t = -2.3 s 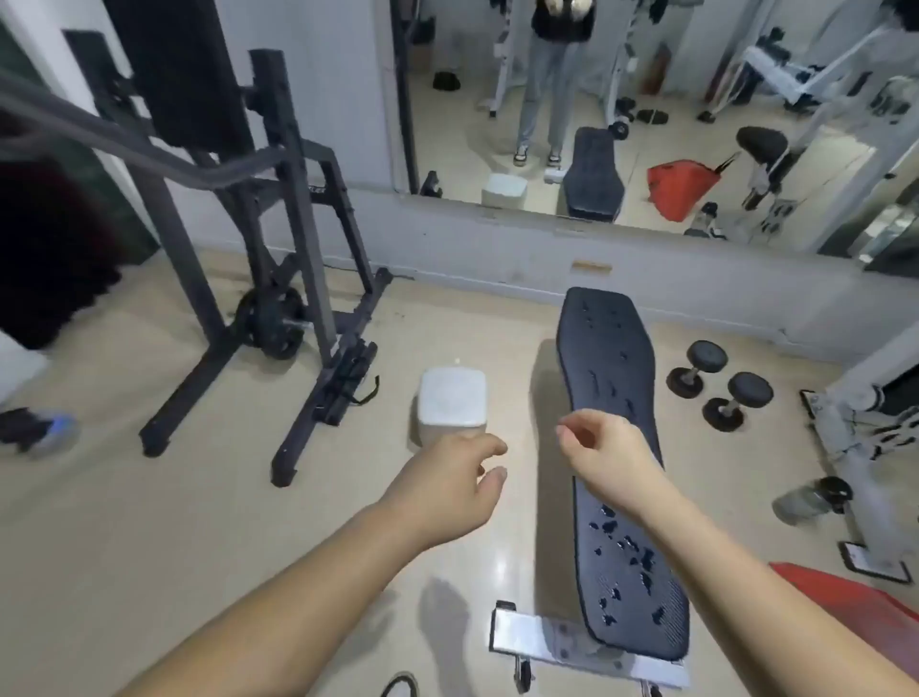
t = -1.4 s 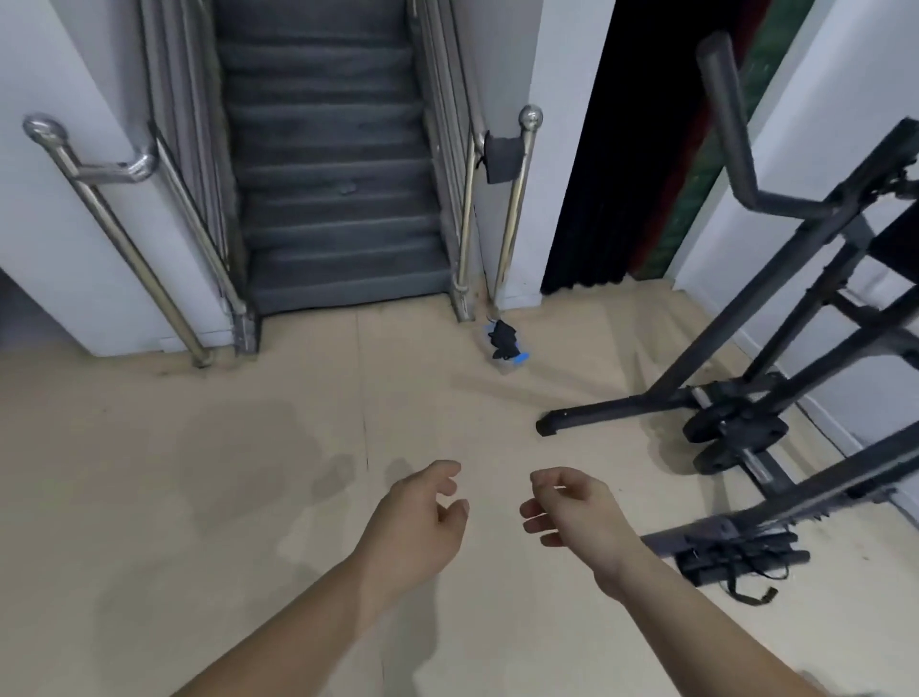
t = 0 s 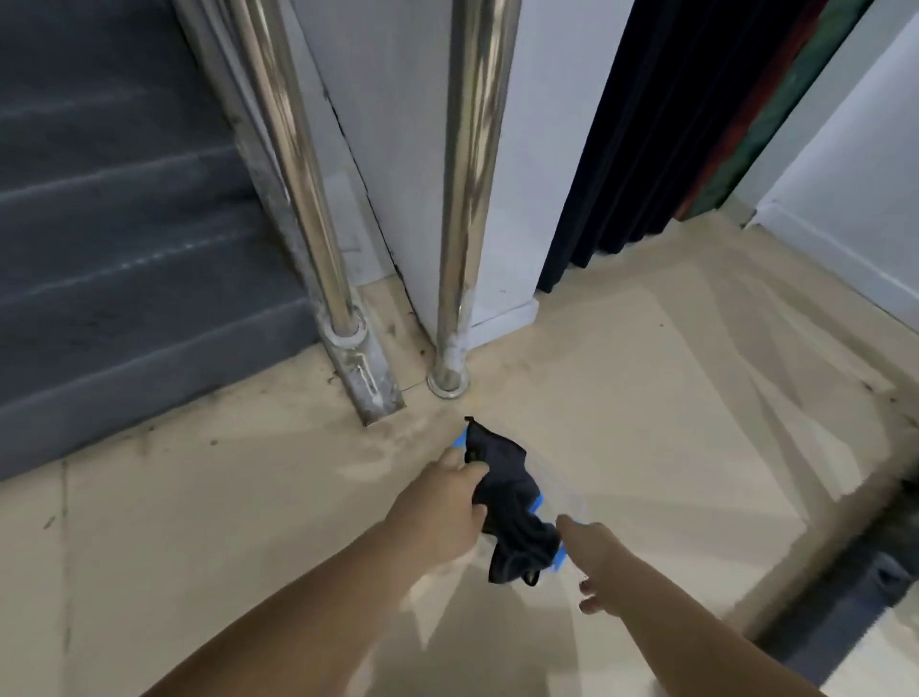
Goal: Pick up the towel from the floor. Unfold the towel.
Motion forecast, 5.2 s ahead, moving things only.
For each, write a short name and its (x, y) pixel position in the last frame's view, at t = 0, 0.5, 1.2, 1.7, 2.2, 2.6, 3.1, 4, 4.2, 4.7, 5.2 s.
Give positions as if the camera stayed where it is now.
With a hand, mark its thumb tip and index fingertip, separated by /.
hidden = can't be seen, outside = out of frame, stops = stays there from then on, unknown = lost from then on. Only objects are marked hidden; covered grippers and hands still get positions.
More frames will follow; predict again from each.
gray and green towel: (510, 503) (478, 477) (489, 455) (779, 428) hidden hidden hidden hidden hidden hidden hidden
clear plastic box with blue clips: (528, 500) (463, 455) (466, 449) (466, 449) (466, 449) (466, 449) hidden hidden hidden hidden hidden
left hand: (479, 503)/(484, 464) (470, 484)/(456, 466) (487, 426)/(477, 445) unknown
right hand: (565, 529)/(566, 549) (530, 451)/(536, 434) (558, 431)/(544, 449) outside unknown

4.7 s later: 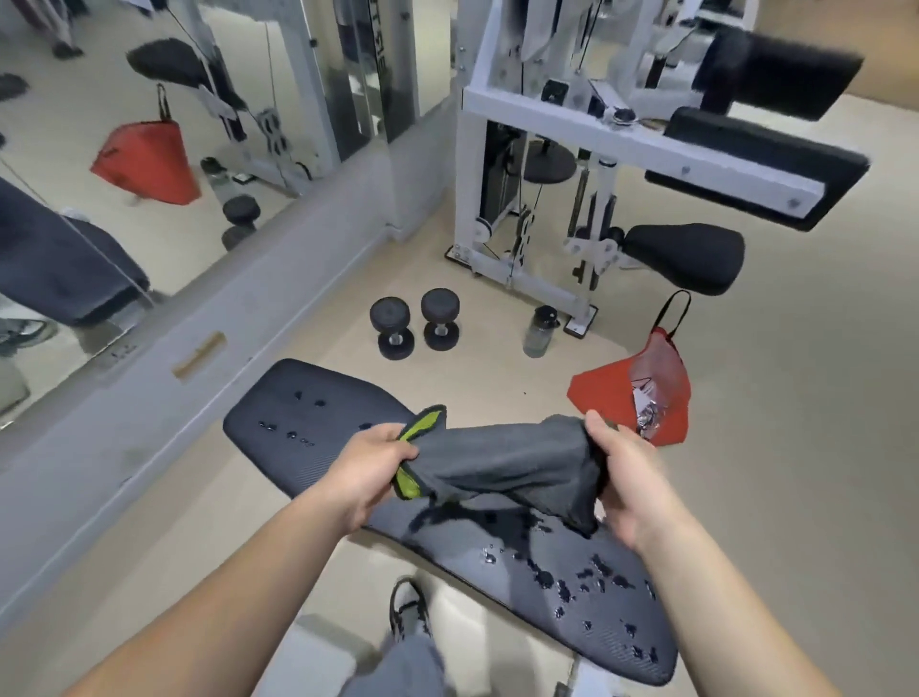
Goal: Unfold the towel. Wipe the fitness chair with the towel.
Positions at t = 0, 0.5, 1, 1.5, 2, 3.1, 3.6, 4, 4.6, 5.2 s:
gray and green towel: (503, 463) (444, 447) (358, 394) (337, 417) (344, 452) (281, 385) (310, 421) (316, 412) (319, 402) (327, 392)
left hand: (414, 455)/(422, 444) (357, 407)/(368, 390) (287, 395)/(276, 389) (324, 388)/(332, 387) (356, 438)/(363, 428) (296, 395)/(298, 372) (308, 434)/(327, 414) (312, 421)/(331, 403) (322, 416)/(337, 396) (318, 399)/(338, 386)
right hand: (582, 414)/(575, 422) (518, 419)/(523, 399) (419, 402)/(426, 394) (369, 399)/(369, 403) (354, 402)/(333, 423) (336, 397)/(337, 383) (344, 396)/(338, 383) (347, 400)/(339, 384) (347, 408)/(345, 386) (367, 406)/(352, 388)

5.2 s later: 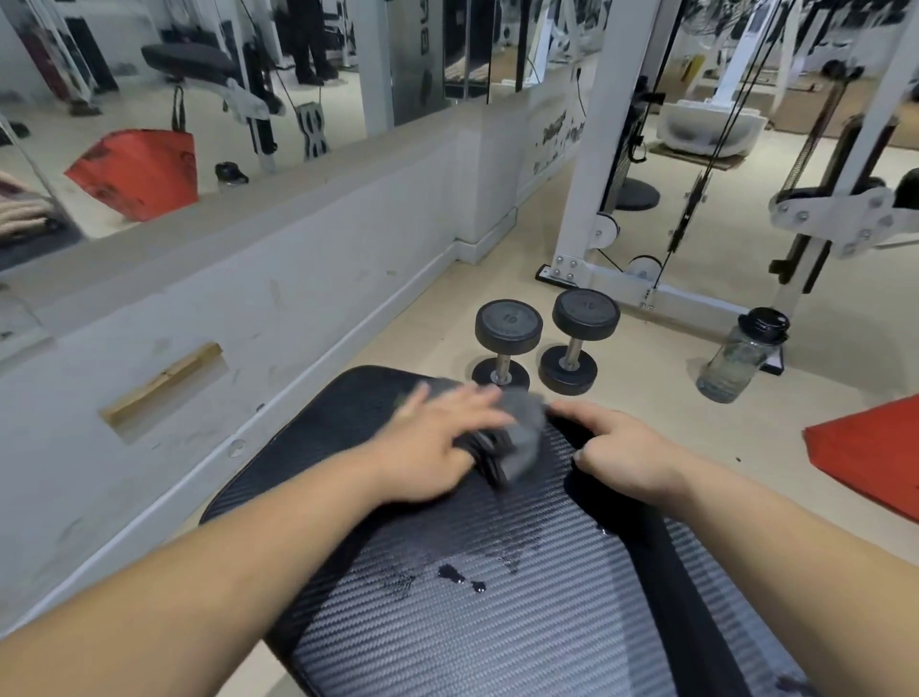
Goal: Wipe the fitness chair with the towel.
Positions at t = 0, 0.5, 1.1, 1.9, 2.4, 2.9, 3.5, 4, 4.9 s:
gray and green towel: (485, 428) (466, 376) (482, 378) (426, 508) (396, 565) (322, 450) (520, 550) (572, 448) (674, 502)
left hand: (460, 449)/(512, 413) (472, 389)/(481, 373) (482, 393)/(497, 374) (443, 563)/(440, 514) (371, 621)/(415, 553) (329, 495)/(341, 453) (519, 600)/(532, 538) (590, 492)/(578, 446) (651, 530)/(687, 486)
right hand: (595, 464)/(540, 418) (596, 477)/(632, 472) (595, 477)/(628, 448) (506, 683)/(524, 513) (507, 679)/(532, 524) (502, 672)/(494, 473) (645, 670)/(681, 500) (704, 674)/(708, 516) outside/(716, 527)

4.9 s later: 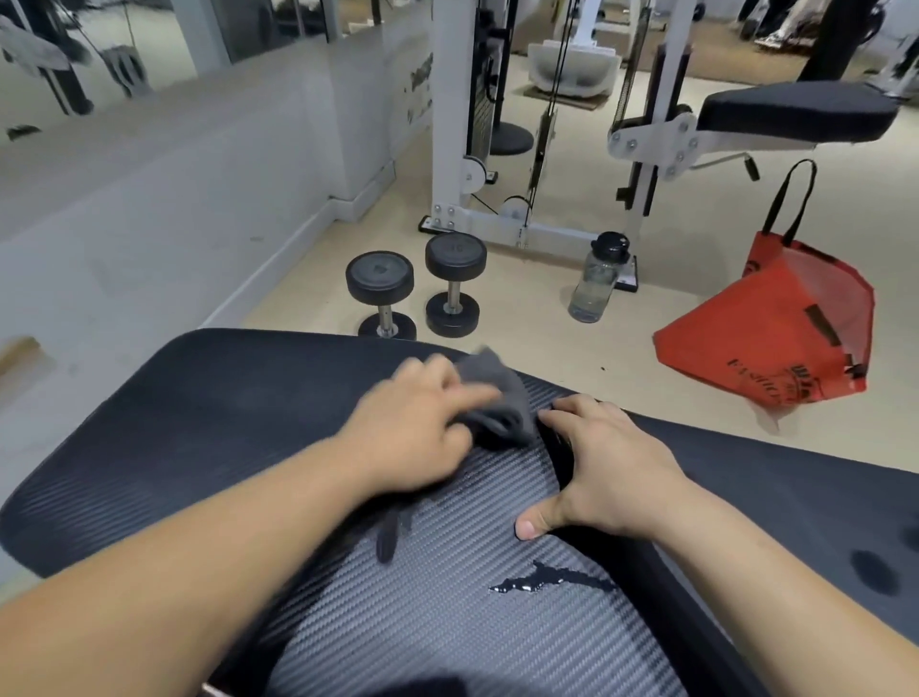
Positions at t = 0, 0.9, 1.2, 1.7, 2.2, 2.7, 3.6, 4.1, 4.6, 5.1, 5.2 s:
gray and green towel: (485, 397) (331, 502) (309, 486) (519, 550) (471, 476) (554, 529) (548, 393) (588, 385) (644, 399) (631, 421) (611, 393)
left hand: (466, 423)/(497, 382) (354, 554)/(347, 494) (343, 522)/(316, 477) (539, 601)/(523, 537) (494, 512)/(471, 462) (597, 588)/(568, 522) (557, 418)/(545, 380) (610, 394)/(588, 376) (656, 407)/(645, 405) (605, 457)/(612, 431) (615, 427)/(606, 400)
right hand: (506, 537)/(523, 411) (473, 552)/(480, 483) (535, 508)/(513, 472) outside/(644, 581) (656, 666)/(649, 556) (719, 545)/(697, 511) (751, 484)/(683, 446) (754, 486)/(685, 450) (800, 490)/(726, 449) (771, 488)/(719, 453) (772, 489)/(720, 459)

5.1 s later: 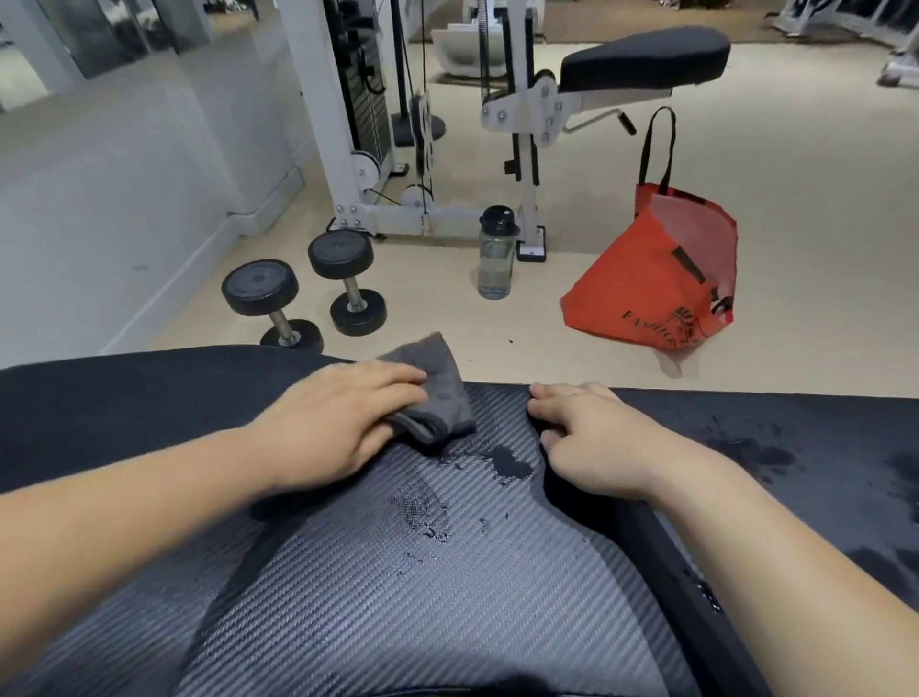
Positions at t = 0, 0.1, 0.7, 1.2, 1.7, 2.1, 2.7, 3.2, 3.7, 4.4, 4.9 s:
gray and green towel: (424, 389) (408, 366) (536, 494) (348, 456) (329, 519) (222, 545) (281, 593) (572, 543) (636, 479) (655, 387) (628, 396)
left hand: (391, 429)/(413, 403) (407, 398)/(410, 373) (494, 540)/(531, 504) (331, 510)/(347, 469) (352, 592)/(352, 536) (245, 601)/(246, 544) (258, 662)/(290, 581) (641, 600)/(614, 526) (511, 489)/(522, 481) (477, 472)/(493, 470) (482, 462)/(503, 468)
right hand: (552, 431)/(520, 406) (552, 432)/(521, 411) (601, 423)/(544, 402) (541, 434)/(526, 443) (466, 469)/(454, 462) (355, 508)/(355, 502) (321, 520)/(338, 531) (629, 528)/(610, 500) (593, 526)/(607, 448) (629, 397)/(652, 388) (599, 410)/(623, 396)

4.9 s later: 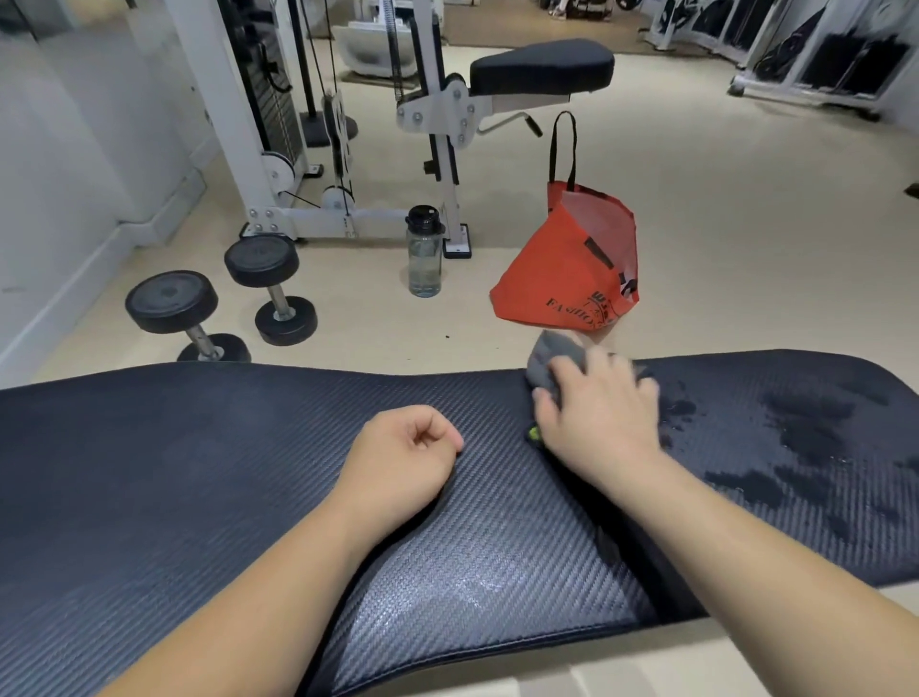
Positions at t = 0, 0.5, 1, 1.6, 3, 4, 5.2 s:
gray and green towel: (563, 371) (620, 407) (589, 417) (600, 384) (722, 452) (727, 393) (769, 370)
left hand: (442, 446)/(462, 449) (512, 423)/(526, 430) (531, 424)/(515, 436) (471, 405)/(481, 391) (642, 448)/(662, 444) (665, 394)/(679, 383) (705, 384)/(686, 377)
right hand: (540, 386)/(559, 372) (596, 433)/(602, 408) (566, 445)/(565, 409) (579, 397)/(588, 381) (697, 483)/(695, 451) (716, 408)/(719, 380) (749, 387)/(749, 366)

